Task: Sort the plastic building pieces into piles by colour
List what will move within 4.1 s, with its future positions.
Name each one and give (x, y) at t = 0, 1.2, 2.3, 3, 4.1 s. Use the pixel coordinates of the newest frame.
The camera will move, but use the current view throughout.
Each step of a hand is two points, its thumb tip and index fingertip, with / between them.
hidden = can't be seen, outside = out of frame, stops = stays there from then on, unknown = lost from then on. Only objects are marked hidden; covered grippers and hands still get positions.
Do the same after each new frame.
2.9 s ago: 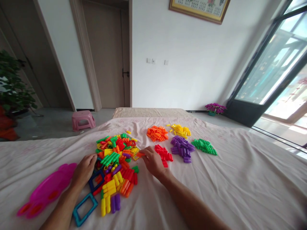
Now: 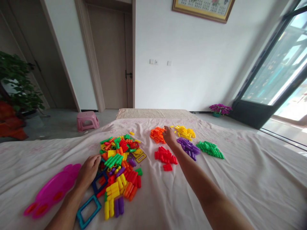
purple peg piece: (131, 162) (178, 140) hidden hidden hidden
green peg block: (139, 172) (139, 172) (150, 153) (211, 145) hidden
right hand: (164, 133)/(163, 127) (180, 139)/(180, 137) (151, 155)/(150, 153) (214, 147)/(214, 142) (135, 163)/(135, 161)

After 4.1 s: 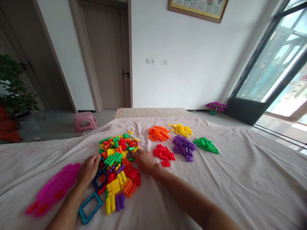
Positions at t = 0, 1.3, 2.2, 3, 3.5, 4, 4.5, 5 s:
thin green peg: (131, 160) hidden (145, 146) (187, 138) hidden hidden hidden hidden
thin yellow peg: hidden hidden hidden hidden hidden (139, 151) (174, 130) (188, 136)
right hand: (134, 160)/(134, 158) (167, 142)/(165, 140) (142, 146)/(142, 145) (186, 139)/(183, 136) (135, 153)/(135, 149) (141, 152)/(139, 150) (175, 132)/(174, 129) (190, 137)/(188, 135)

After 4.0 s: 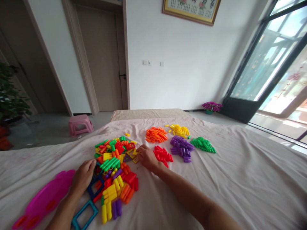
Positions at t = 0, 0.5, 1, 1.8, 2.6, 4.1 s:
thin yellow peg: (136, 154) (171, 131) (185, 136) hidden hidden hidden
red peg block: (130, 178) (130, 178) (130, 178) (130, 178) (134, 170) (151, 155)
red double peg block: (136, 185) (136, 185) (136, 185) (136, 185) (136, 185) (153, 158)
right hand: (138, 155)/(136, 152) (172, 133)/(172, 130) (188, 137)/(186, 135) (180, 135)/(178, 132) (137, 171)/(135, 168) (149, 158)/(148, 158)

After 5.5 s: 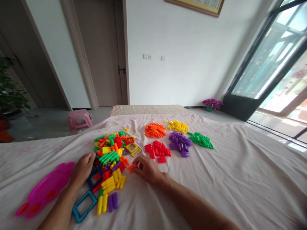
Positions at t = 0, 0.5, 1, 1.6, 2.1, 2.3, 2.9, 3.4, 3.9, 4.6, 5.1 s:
orange triple peg block: (132, 168) (161, 135) (158, 129) hidden hidden hidden hidden hidden hidden hidden hidden
orange peg block: (125, 162) (125, 162) (125, 162) (125, 162) (124, 161) (125, 160) (141, 142) (150, 138) hidden hidden hidden
right hand: (132, 171)/(134, 166) (160, 135)/(160, 134) (161, 131)/(159, 126) (135, 158)/(129, 157) (125, 164)/(122, 158) (128, 161)/(124, 159) (143, 144)/(142, 144) (153, 139)/(152, 136) (147, 142)/(145, 141) (132, 162)/(130, 161) (122, 181)/(122, 176)

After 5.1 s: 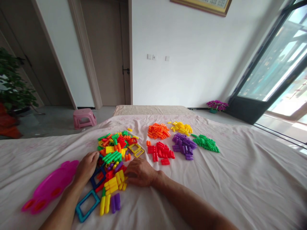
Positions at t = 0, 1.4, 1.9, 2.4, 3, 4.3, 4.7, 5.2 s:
short orange peg block: (128, 157) (149, 133) (151, 138) stops
purple peg block: (118, 167) (118, 167) (118, 167) (119, 168) (153, 134) hidden hidden hidden
wide yellow peg block: (120, 177) (120, 177) (120, 177) (120, 177) (120, 177) (120, 176) (134, 151) (176, 126)
right hand: (125, 183)/(125, 177) (151, 137)/(150, 139) (145, 141)/(143, 139) (122, 169)/(119, 166) (156, 133)/(154, 133) (121, 186)/(116, 173) (133, 158)/(135, 149) (175, 127)/(178, 123)

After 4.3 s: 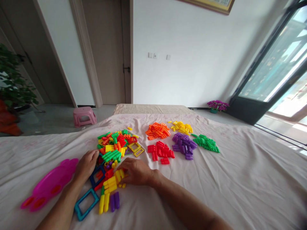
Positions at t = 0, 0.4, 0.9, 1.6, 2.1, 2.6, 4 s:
wide yellow peg block: (120, 175) (133, 150) (176, 126) hidden hidden hidden hidden
yellow double peg block: (122, 184) (122, 184) (122, 184) (122, 184) (125, 178) (130, 171) (161, 135)
right hand: (121, 185)/(116, 171) (133, 157)/(134, 148) (175, 127)/(179, 123) (133, 169)/(131, 162) (125, 183)/(125, 174) (130, 176)/(129, 169) (161, 137)/(161, 135)

